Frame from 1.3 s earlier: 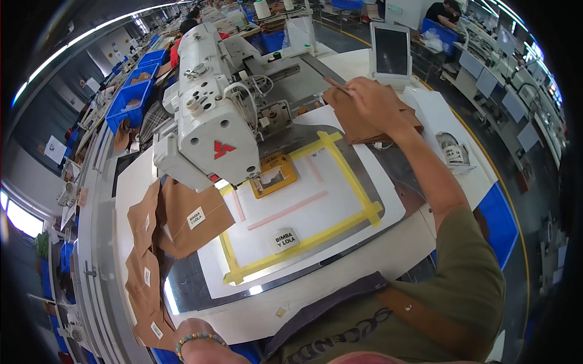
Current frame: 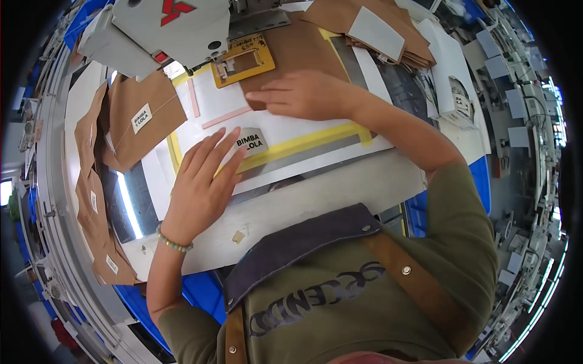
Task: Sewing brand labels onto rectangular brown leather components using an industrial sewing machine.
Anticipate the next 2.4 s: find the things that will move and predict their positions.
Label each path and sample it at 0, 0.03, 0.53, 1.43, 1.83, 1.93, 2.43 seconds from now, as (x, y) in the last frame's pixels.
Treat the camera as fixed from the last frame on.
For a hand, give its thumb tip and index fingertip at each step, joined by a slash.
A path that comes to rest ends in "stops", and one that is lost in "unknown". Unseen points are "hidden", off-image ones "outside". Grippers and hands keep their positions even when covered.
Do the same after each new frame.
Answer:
rectangular brown leather piece: (296, 59) (287, 60) (264, 81) (245, 76) (246, 80) stops
left hand: (228, 180)/(237, 151) (232, 173)/(241, 142) (221, 139)/(213, 108) (215, 139)/(209, 109) (211, 142)/(210, 111) (210, 141)/(207, 110) (217, 150)/(210, 119)
right hand: (284, 99)/(278, 96) (276, 106)/(270, 103) (311, 98)/(302, 74) (313, 110)/(299, 76) (313, 106)/(299, 70) unknown

